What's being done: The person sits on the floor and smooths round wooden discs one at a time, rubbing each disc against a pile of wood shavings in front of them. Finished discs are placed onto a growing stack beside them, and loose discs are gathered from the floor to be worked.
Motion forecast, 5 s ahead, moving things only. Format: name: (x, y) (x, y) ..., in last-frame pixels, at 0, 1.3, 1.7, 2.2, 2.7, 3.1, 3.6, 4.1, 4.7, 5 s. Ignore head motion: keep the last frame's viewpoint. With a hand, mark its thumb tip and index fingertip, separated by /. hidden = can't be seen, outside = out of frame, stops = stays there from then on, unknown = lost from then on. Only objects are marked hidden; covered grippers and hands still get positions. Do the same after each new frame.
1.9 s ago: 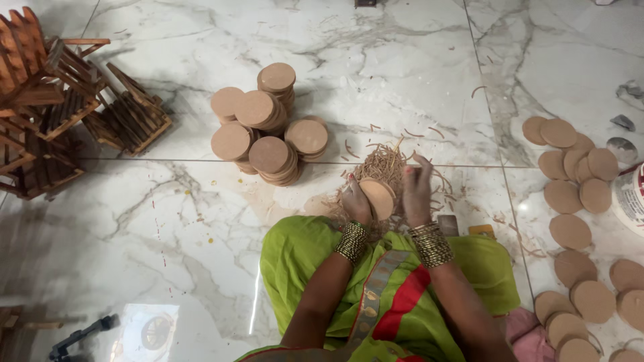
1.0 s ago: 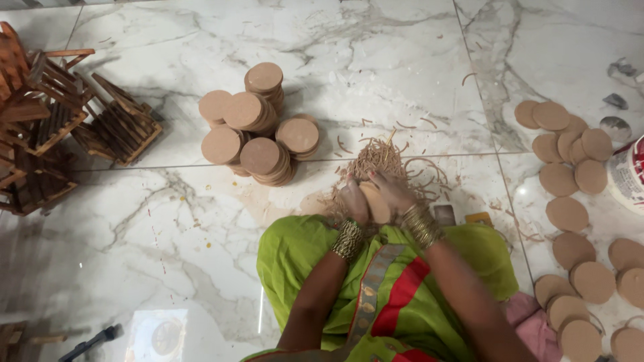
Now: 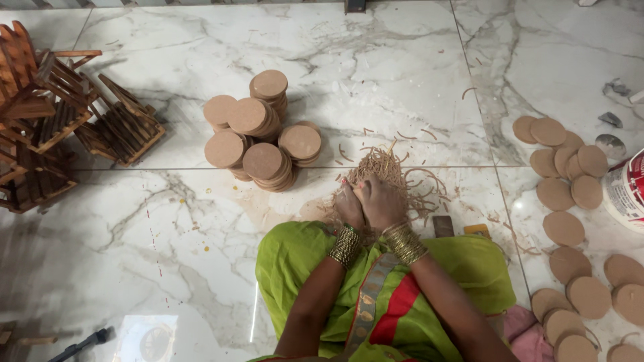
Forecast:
round wooden disc: (365, 196) (368, 199) (380, 205) (370, 203) (371, 200) (363, 193) (372, 200) (366, 196) (376, 205) (374, 201)
dark brown sandpaper piece: hidden hidden hidden (371, 186) (373, 184) (375, 183) (378, 181) (378, 184) (385, 194) (389, 199)
left hand: (348, 178)/(365, 189) (361, 176)/(375, 184) (350, 175)/(363, 180) (362, 177)/(375, 187) (353, 174)/(366, 184) (353, 175)/(367, 186) (350, 174)/(366, 184) (343, 174)/(362, 181) (353, 174)/(367, 186) (350, 171)/(361, 177)
right hand: (359, 180)/(365, 181) (374, 180)/(377, 177) (376, 164)/(368, 177) (370, 166)/(361, 170) (370, 174)/(372, 177) (353, 178)/(369, 172) (369, 171)/(373, 170) (371, 176)/(371, 179) (365, 178)/(368, 181) (378, 195)/(385, 186)

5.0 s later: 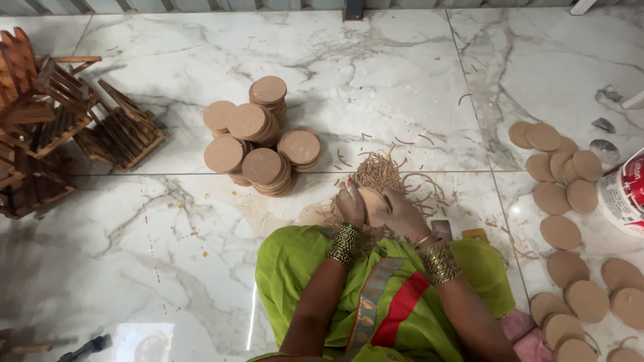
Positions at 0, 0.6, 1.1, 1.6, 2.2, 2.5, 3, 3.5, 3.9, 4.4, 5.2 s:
round wooden disc: (372, 205) (363, 196) (362, 191) (346, 168) (298, 144) stops
round wooden disc: (562, 333) (562, 333) (562, 333) (562, 333) hidden hidden hidden hidden (513, 211) (385, 188) (397, 205)
dark brown sandpaper piece: (387, 203) (381, 201) (375, 199) (434, 204) (501, 210) hidden hidden hidden hidden hidden (423, 195)
left hand: (348, 176)/(360, 181) (349, 176)/(364, 182) (353, 176)/(373, 181) (365, 171)/(337, 155) (318, 145)/(310, 121) (319, 157)/(304, 125) (322, 169)/(304, 140) (350, 177)/(328, 150) (401, 196)/(385, 174) (384, 185)/(384, 182) (393, 198)/(393, 189)
right hand: (376, 200)/(383, 191) (366, 191)/(371, 178) (364, 193)/(368, 183) (390, 196)/(394, 178) (490, 205)/(500, 192) (561, 246)/(579, 243) (569, 244)/(584, 244) (522, 216)/(536, 218) (488, 205)/(501, 205) (397, 193)/(410, 166) (427, 164)/(407, 171)

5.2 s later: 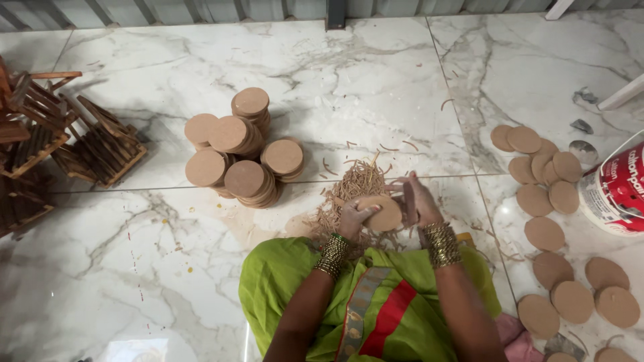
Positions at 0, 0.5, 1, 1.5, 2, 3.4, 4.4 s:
round wooden disc: (379, 213) (371, 219) (365, 224) (348, 215) (343, 206) (343, 214) (354, 217)
dark brown sandpaper piece: (409, 201) hidden hidden hidden (366, 213) (366, 218) hidden
left hand: (379, 204)/(379, 196) (365, 200)/(367, 198) (343, 191)/(353, 198) (335, 187)/(349, 194) (328, 184)/(342, 189) (327, 187)/(345, 196) (331, 187)/(342, 197)
right hand: (411, 170)/(393, 177) (370, 180)/(364, 198) (356, 188)/(356, 201) (368, 182)/(360, 185) (351, 215)/(359, 201) (364, 189)/(355, 193) (361, 181)/(350, 194)

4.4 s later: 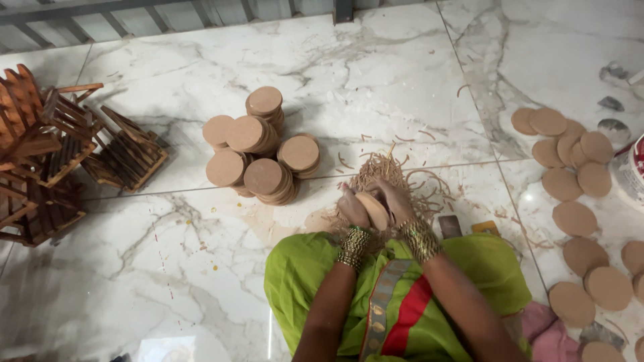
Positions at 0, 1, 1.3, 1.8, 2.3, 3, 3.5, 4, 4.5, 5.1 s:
round wooden disc: (372, 210) (352, 199) (352, 186) (355, 186) (362, 186) (378, 187) (365, 192) (354, 182) (298, 147) (295, 147)
dark brown sandpaper piece: hidden (367, 202) (376, 201) (406, 189) (417, 185) (398, 178) (403, 180) (407, 182) (505, 197) hidden
left hand: (347, 181)/(358, 191) (341, 182)/(358, 177) (329, 172)/(356, 166) (329, 177)/(355, 162) (339, 180)/(361, 161) (377, 190)/(381, 167) (355, 182)/(371, 168) (347, 169)/(353, 161) (312, 148)/(310, 124) (313, 153)/(299, 129)
right hand: (377, 174)/(367, 187) (358, 204)/(362, 188) (373, 201)/(371, 185) (398, 178)/(396, 169) (406, 177)/(407, 166) (394, 176)/(393, 167) (375, 189)/(368, 187) (401, 176)/(400, 169) (510, 184)/(514, 176) (566, 282)/(570, 291)

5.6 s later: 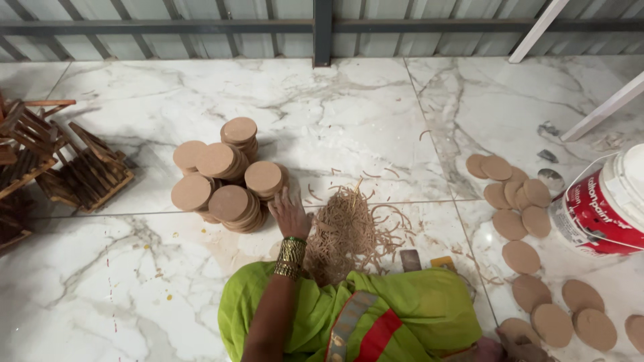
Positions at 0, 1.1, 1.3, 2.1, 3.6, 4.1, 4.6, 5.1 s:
round wooden disc: (517, 336) (338, 235) (332, 224) (329, 232) (323, 237) (311, 226) (321, 233) (317, 229)
dark brown sandpaper piece: hidden (361, 234) (367, 229) (348, 219) hidden (334, 227) (343, 234) (342, 233)
left hand: (315, 209)/(295, 181) (341, 206)/(353, 202) (321, 203)/(334, 199) (309, 214)/(328, 211) (305, 211)/(323, 218) (306, 213)/(325, 215) (304, 209)/(324, 210) (299, 210)/(318, 218)
right hand: (505, 326)/(510, 334) (350, 228)/(351, 221) (364, 209)/(362, 210) (344, 191)/(330, 207) (329, 209)/(325, 224) (321, 219)/(334, 219) (332, 209)/(327, 226) (341, 210)/(345, 213)

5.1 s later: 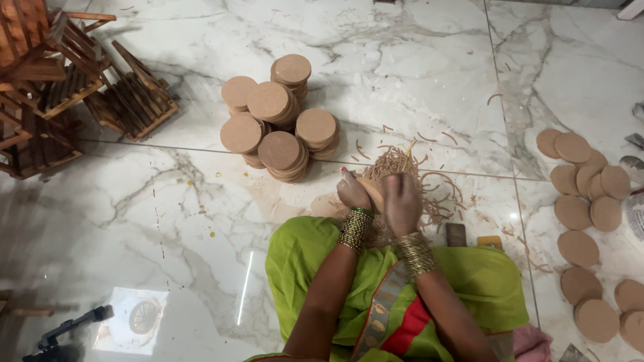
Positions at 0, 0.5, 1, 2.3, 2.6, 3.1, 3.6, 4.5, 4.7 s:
round wooden disc: (371, 193) (379, 200) (371, 199) (372, 195) (363, 192) (370, 177) (379, 182) (387, 191) (389, 187)
dark brown sandpaper piece: (386, 198) (385, 197) (384, 196) (391, 203) (383, 209) (376, 208) (395, 186) (397, 170) (414, 167)
left hand: (342, 167)/(361, 177) (349, 167)/(368, 179) (343, 168)/(360, 174) (344, 161)/(360, 170) (336, 167)/(352, 169) (352, 163)/(361, 151) (368, 171)/(386, 151) (379, 175)/(396, 167) (377, 179)/(395, 163)
right hand: (390, 174)/(392, 177) (387, 170)/(380, 180) (381, 173)/(376, 191) (393, 185)/(385, 198) (391, 187)/(377, 200) (380, 183)/(374, 189) (399, 168)/(401, 169) (401, 159)/(417, 147) (412, 154)/(429, 145)

